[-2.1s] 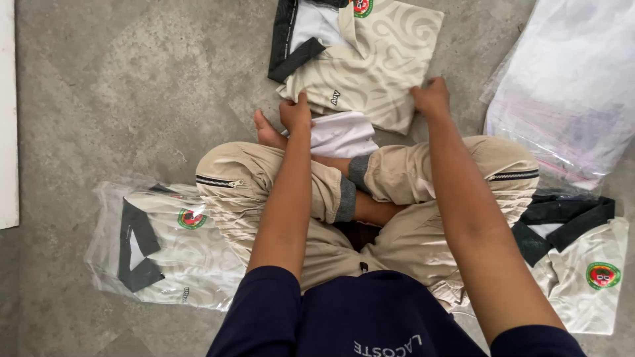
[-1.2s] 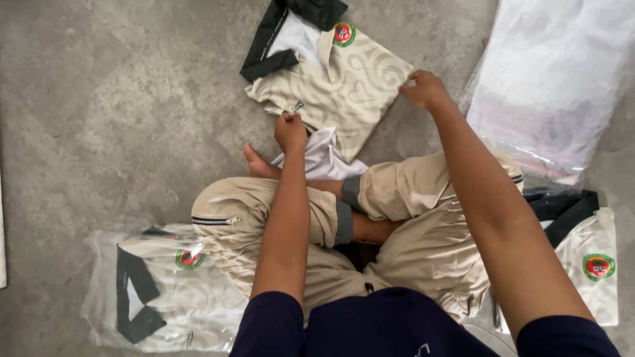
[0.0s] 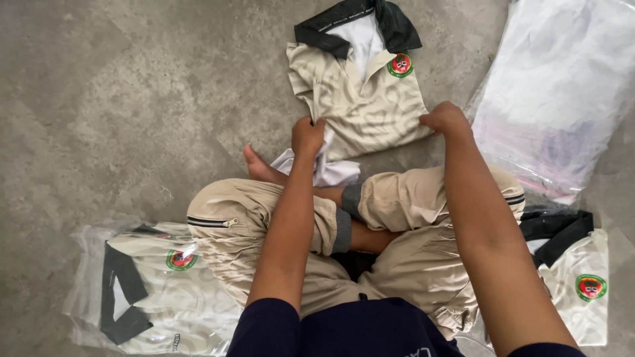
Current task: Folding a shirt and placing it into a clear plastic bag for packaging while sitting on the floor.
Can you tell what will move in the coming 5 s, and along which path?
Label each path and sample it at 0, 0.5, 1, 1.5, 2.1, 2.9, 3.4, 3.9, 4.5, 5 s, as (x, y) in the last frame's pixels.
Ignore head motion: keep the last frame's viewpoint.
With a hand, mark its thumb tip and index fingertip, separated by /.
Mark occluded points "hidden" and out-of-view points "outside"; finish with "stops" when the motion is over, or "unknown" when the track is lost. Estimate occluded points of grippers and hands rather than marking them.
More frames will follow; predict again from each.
cream polo shirt with dark collar: (358, 84) (355, 82) (353, 77) (351, 82) (349, 74) (346, 72) (348, 79) (350, 83) stops
small white cloth: (325, 169) (325, 169) (325, 169) (325, 169) (325, 169) (337, 177) (326, 168) (326, 168) (297, 176) (291, 178)
left hand: (322, 120)/(320, 128) (302, 98)/(291, 94) (288, 41)/(291, 48) (306, 80)/(292, 95) (310, 96)/(297, 99) (341, 182)/(329, 177) (304, 133)/(294, 132) (303, 136)/(274, 126) (345, 185)/(332, 177) (334, 178)/(333, 177)
right hand: (419, 121)/(435, 124) (425, 85)/(432, 83) (397, 34)/(401, 32) (393, 70)/(409, 77) (388, 107)/(401, 106) (386, 129)/(396, 107) (396, 136)/(405, 132) (390, 128)/(406, 106) (364, 149)/(367, 144) (361, 151)/(365, 145)

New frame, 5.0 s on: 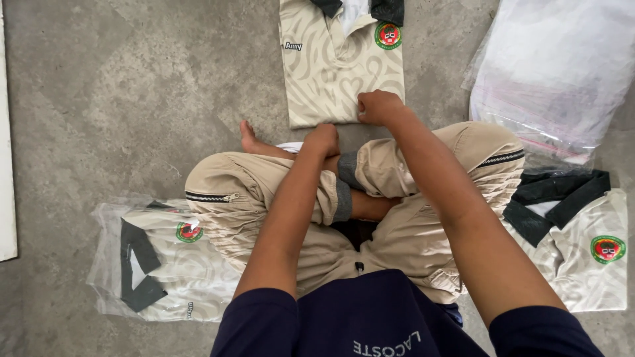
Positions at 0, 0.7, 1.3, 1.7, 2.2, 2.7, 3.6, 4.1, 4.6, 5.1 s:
clear plastic bag: hidden hidden hidden hidden (592, 27) (606, 25) (571, 43) (578, 42) (476, 14) (354, 50)
small white cloth: (293, 148) (312, 147) stops
left hand: (335, 146)/(334, 146) (303, 93)/(300, 87) (294, 100)/(287, 104) (316, 66)/(311, 59) (515, 61)/(499, 61) (517, 78)/(502, 77) (497, 79)/(487, 87) (499, 78)/(490, 80) (382, 52)/(380, 54) (280, 114)/(272, 98)
right hand: (361, 117)/(365, 111) (377, 82)/(384, 80) (395, 89)/(409, 90) (429, 61)/(439, 64) (513, 102)/(530, 76) (540, 95)/(549, 86) (602, 117)/(621, 115) (619, 114)/(623, 116) (516, 53)/(512, 56) (373, 49)/(369, 46)

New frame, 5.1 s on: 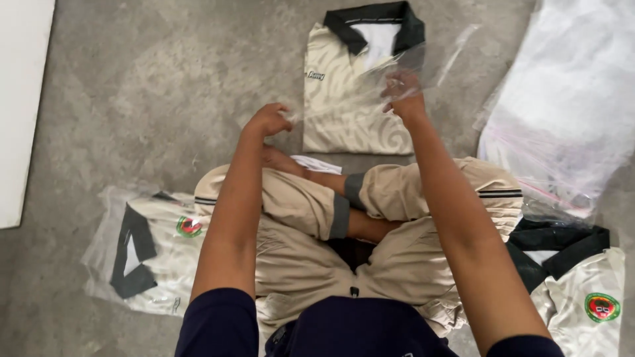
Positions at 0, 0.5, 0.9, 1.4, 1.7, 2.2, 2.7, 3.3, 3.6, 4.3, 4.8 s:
clear plastic bag: (372, 79) (371, 85) (335, 79) (335, 82) (336, 81) (338, 81) (345, 77) (338, 82) (324, 72) (306, 67) (254, 72)
left hand: (293, 127)/(288, 112) (305, 98)/(308, 99) (279, 98)/(285, 99) (276, 102)/(281, 105) (283, 103)/(273, 100) (333, 112)/(340, 107) (302, 110)/(300, 107) (285, 105)/(278, 110) (280, 102)/(292, 113) (316, 119)/(306, 103) (298, 105)/(278, 95)
right hand: (390, 81)/(386, 77) (396, 91)/(385, 89) (371, 101)/(380, 94) (372, 102)/(376, 106) (377, 99)/(391, 96) (380, 92)/(386, 94) (389, 97)/(387, 94) (405, 92)/(400, 92) (411, 92)/(405, 93) (406, 83)/(390, 91) (369, 111)/(363, 84)

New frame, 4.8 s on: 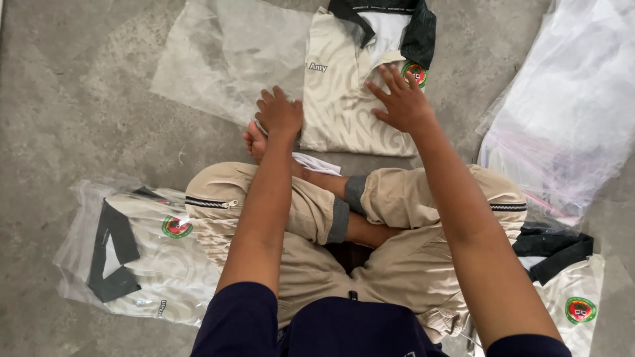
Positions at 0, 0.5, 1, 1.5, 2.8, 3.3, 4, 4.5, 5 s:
cream polo shirt with dark collar: (365, 79) (383, 70) (406, 71) (401, 95) (401, 62) (399, 63) (391, 55) (394, 66) (412, 97)
left hand: (297, 100)/(275, 88) (293, 91)/(270, 82) (306, 106)/(289, 90) (334, 126)/(324, 115) (332, 82)/(324, 97) (334, 87)/(323, 104) (339, 95)/(329, 106) (335, 87)/(340, 101) (339, 85)/(341, 98)
right hand: (372, 111)/(367, 81) (361, 93)/(370, 62) (393, 123)/(401, 89) (392, 143)/(393, 113) (436, 20)/(447, 0) (334, 81)/(333, 56) unknown

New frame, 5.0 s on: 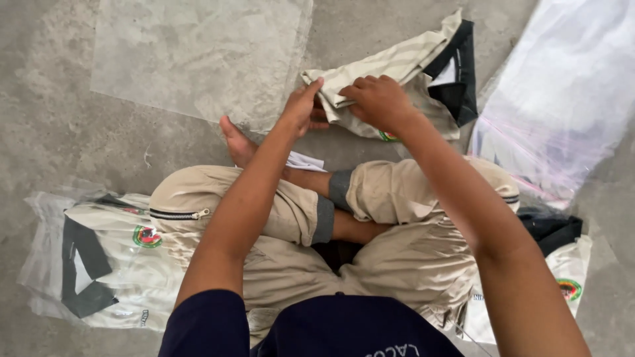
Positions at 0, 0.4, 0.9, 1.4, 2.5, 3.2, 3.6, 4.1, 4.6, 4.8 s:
cream polo shirt with dark collar: (402, 89) (395, 92) (396, 88) (394, 91) (396, 94) (395, 90) (387, 89) (387, 86) (381, 87) (381, 83)
clear plastic bag: (201, 50) (201, 50) (202, 51) (204, 50) (217, 56) (236, 49) (233, 48) (263, 48) stops
left hand: (319, 75)/(323, 87) (313, 88)/(310, 92) (288, 101)/(275, 96) (280, 95)/(276, 95) (275, 105)/(270, 89) (305, 92)/(300, 78) (300, 91)/(300, 70) (323, 102)/(330, 81) (317, 93)/(323, 74) (327, 99)/(332, 82)
right hand: (349, 107)/(343, 92) (335, 125)/(336, 96) (352, 100)/(353, 90) (351, 100)/(353, 88) (361, 96)/(357, 84) (344, 90)/(340, 81) (328, 86)/(326, 76) (338, 75)/(339, 83) (338, 68)/(340, 71) (332, 66)/(330, 65)

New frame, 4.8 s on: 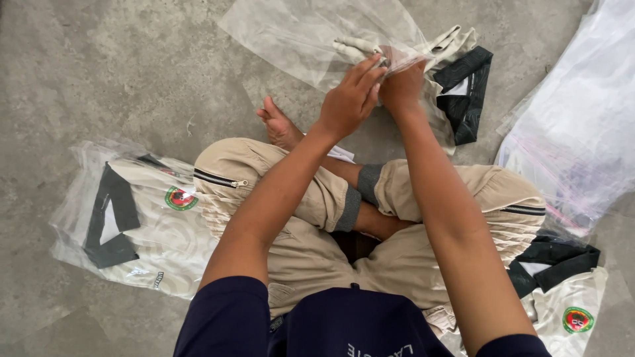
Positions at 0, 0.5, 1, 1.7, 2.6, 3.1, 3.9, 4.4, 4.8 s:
cream polo shirt with dark collar: (425, 81) (417, 85) (417, 81) (409, 73) (410, 71) (404, 64) (405, 69) (406, 76) (409, 73)
clear plastic bag: (322, 38) (324, 40) (325, 33) (320, 23) (322, 30) (322, 29) (329, 24) (336, 23) (338, 22)
left hand: (376, 85)/(385, 69) (379, 88)/(380, 83) (377, 87)/(375, 87) (388, 86)/(373, 82) (331, 63)/(325, 95) (327, 70)/(324, 103) (322, 62)/(321, 90) (335, 75)/(330, 82) (338, 84)/(336, 94)
right hand: (382, 60)/(379, 60) (384, 89)/(394, 93) (378, 76)/(376, 59) (350, 65)/(342, 49) (357, 67)/(348, 48) (371, 62)/(352, 48) (334, 100)/(328, 71) (409, 74)/(426, 59) (387, 78)/(387, 46)

